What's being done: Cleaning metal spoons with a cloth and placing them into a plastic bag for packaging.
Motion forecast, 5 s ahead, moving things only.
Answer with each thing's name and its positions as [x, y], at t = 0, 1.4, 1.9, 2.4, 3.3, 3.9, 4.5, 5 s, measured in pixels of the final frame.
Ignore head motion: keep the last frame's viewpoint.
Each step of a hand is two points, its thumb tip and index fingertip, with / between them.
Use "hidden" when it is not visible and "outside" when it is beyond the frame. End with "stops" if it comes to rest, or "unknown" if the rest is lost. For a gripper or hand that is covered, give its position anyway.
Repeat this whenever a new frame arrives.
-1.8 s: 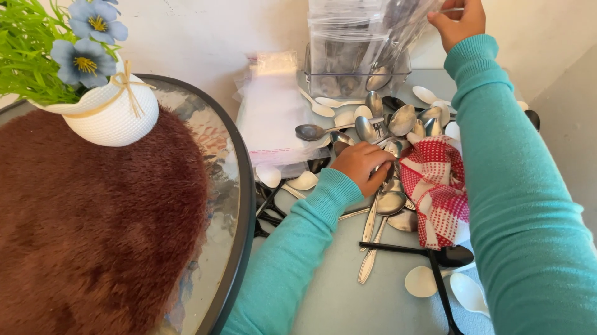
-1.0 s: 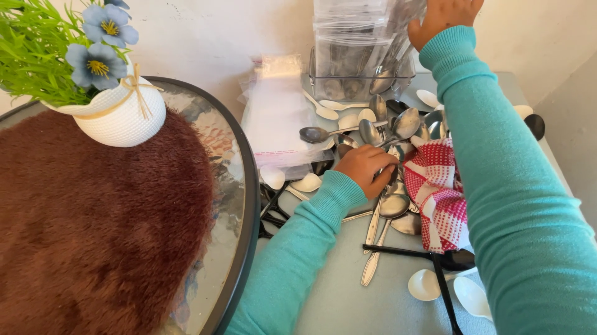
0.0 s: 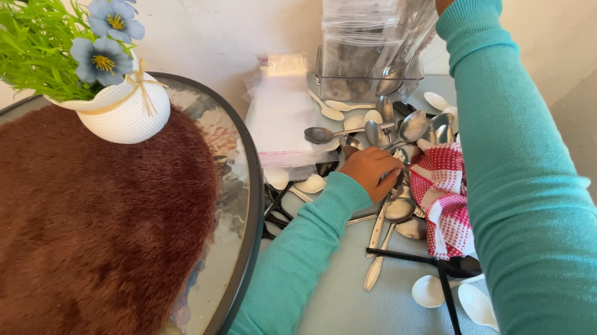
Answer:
clear plastic bag of metal spoons: [405, 47] [407, 49] hidden hidden [407, 69] stops
red and white checkered cloth: [441, 198] [441, 198] [441, 198] [441, 198] [441, 198] [477, 212] stops
left hand: [398, 170]/[400, 168] [398, 169]/[399, 168] [398, 171]/[399, 170] [397, 171]/[401, 168] [399, 176]/[402, 171] [399, 177]/[402, 171] [392, 169]/[390, 157] [383, 159]/[382, 160]
right hand: [444, 36]/outside [470, 96]/[515, 63] unknown

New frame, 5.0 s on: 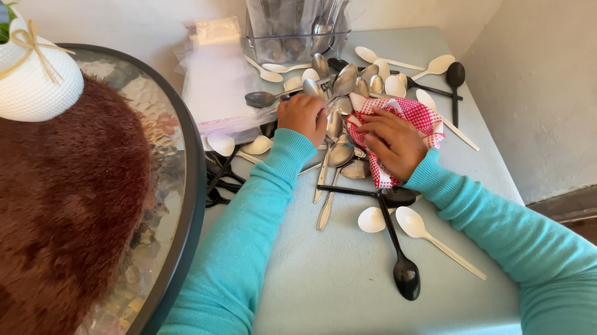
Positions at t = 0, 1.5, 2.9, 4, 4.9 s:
red and white checkered cloth: [396, 132] [397, 132] [377, 165] [385, 164] [385, 164]
left hand: [324, 111]/[323, 112] [331, 117]/[328, 113] [331, 119]/[316, 100] [341, 125]/[332, 110] [333, 121]/[331, 114]
right hand: [367, 137]/[359, 132] [366, 140]/[360, 133] [354, 162]/[346, 150] [385, 69]/[381, 67] [407, 44]/[413, 40]

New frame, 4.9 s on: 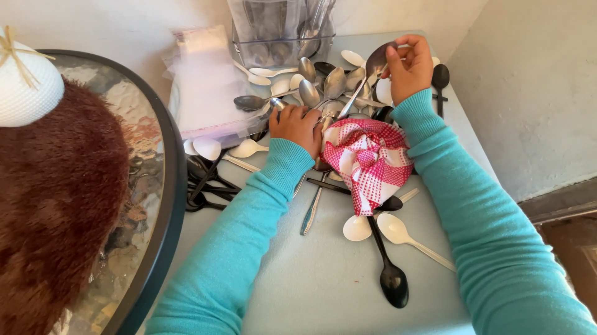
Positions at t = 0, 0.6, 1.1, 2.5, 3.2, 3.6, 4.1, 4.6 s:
metal spoon: [364, 82] [322, 75] [292, 66] [298, 95] hidden hidden hidden hidden
metal spoon: hidden hidden hidden hidden [339, 91] [353, 85] [334, 81] [287, 73]
metal spoon with patterned handle: hidden hidden hidden hidden [390, 119] [397, 107] [378, 103] hidden
left hand: [321, 125]/[318, 118] [307, 106]/[309, 103] [293, 101]/[293, 99] [296, 110]/[293, 80] [306, 112]/[307, 100] [301, 101]/[309, 105] [318, 108]/[323, 112] [288, 98]/[293, 101]
right hand: [390, 48]/[395, 45] [359, 55]/[362, 39] [331, 120]/[327, 99] [342, 121]/[331, 100] [369, 55]/[383, 41] [394, 26]/[414, 19] [380, 37]/[392, 31] [335, 131]/[330, 118]

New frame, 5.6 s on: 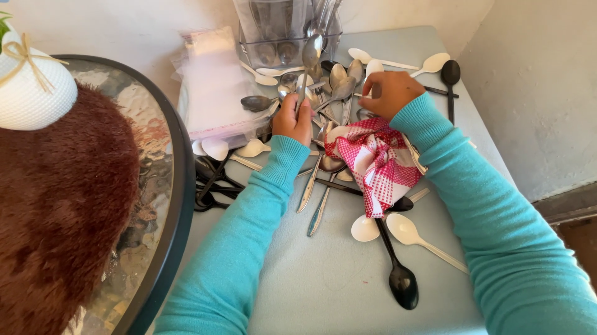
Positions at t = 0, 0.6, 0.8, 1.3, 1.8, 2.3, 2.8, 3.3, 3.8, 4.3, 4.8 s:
metal spoon: [306, 76] [309, 83] [312, 82] [318, 96] hidden hidden hidden hidden hidden hidden hidden
large metal spoon: hidden hidden [360, 85] [362, 49] [337, 55] [293, 52] [271, 55] [285, 59] [254, 67] [256, 69] [227, 86]
left hand: [303, 100]/[308, 105] [309, 103]/[312, 107] [312, 104]/[313, 105] [324, 111]/[315, 99] [329, 107]/[326, 88] [283, 98]/[289, 87] [287, 99]/[293, 82] [282, 95]/[292, 96] [271, 94]/[288, 97] [270, 93]/[287, 97] [243, 99]/[263, 94]
right hand: [361, 100]/[364, 95] [348, 115]/[356, 117] [356, 100]/[361, 102] [366, 73]/[365, 72] [334, 86]/[337, 85] [343, 101]/[341, 96] [324, 119]/[314, 111] [321, 123]/[320, 105] [318, 125]/[322, 103] [328, 105]/[333, 106] [323, 120]/[321, 104]

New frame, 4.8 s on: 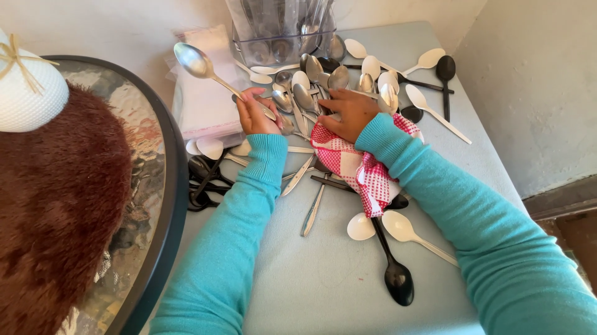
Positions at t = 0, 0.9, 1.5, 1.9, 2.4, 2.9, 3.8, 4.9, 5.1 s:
red and white checkered cloth: [359, 164] [359, 164] [359, 164] [359, 164] [359, 164] [359, 164] [350, 54] [349, 123] [346, 123]
large metal spoon: [224, 84] [255, 68] [255, 69] [256, 65] [278, 65] [304, 65] [294, 60] [336, 80] [332, 78]
shiny metal spoon: hidden hidden hidden hidden [345, 54] [326, 75] [310, 81] [331, 110] [326, 110]
left hand: [240, 96]/[260, 92] [268, 92]/[288, 93] [268, 93]/[288, 93] [270, 92]/[290, 92] [285, 90]/[303, 78] [301, 93]/[317, 106] [295, 94]/[304, 106] [323, 105]/[324, 122] [319, 104]/[322, 122]
right hand: [321, 117]/[319, 101] [345, 95]/[336, 91] [325, 111]/[316, 100] [337, 102]/[331, 92] [330, 82]/[339, 68] [318, 95]/[322, 89] [404, 13]/[410, 4] [361, 63]/[352, 70] [349, 74]/[348, 74]

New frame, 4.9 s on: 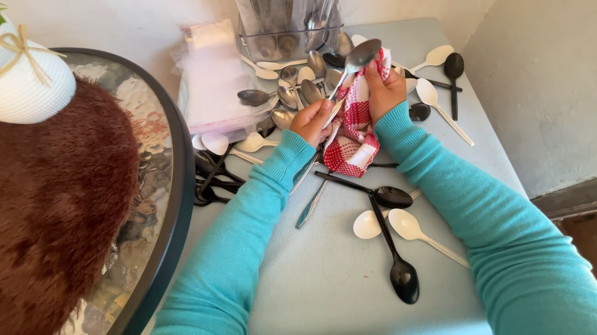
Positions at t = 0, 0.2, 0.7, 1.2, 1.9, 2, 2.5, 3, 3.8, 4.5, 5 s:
red and white checkered cloth: [357, 121] [354, 121] [350, 125] [351, 124] [355, 126] [354, 125] [351, 121] [352, 120] [372, 125] [371, 119] [390, 102]
large metal spoon: [343, 77] [339, 76] [343, 80] [342, 82] [351, 83] [350, 82] [339, 81] [336, 81] [341, 101] [347, 103] [341, 74]
shiny metal spoon: [338, 108] [332, 107] [335, 106] [334, 110] [345, 109] [343, 108] [339, 100] [342, 93] [345, 115] [349, 102] [352, 92]
left hand: [329, 103]/[330, 120] [326, 102]/[328, 120] [326, 102]/[330, 121] [328, 104]/[335, 118] [338, 108]/[340, 129] [337, 108]/[341, 127] [326, 104]/[332, 120] [329, 105]/[336, 119] [334, 113]/[341, 126] [345, 115]/[346, 123] [330, 104]/[339, 111]
right hand: [369, 61]/[360, 68] [356, 71]/[355, 72] [359, 72]/[362, 66] [359, 76]/[365, 65] [381, 71]/[382, 62] [380, 68]/[377, 62] [351, 81]/[369, 59] [358, 75]/[367, 61] [348, 88]/[352, 53] [374, 52]/[381, 70] [455, 16]/[415, 28]

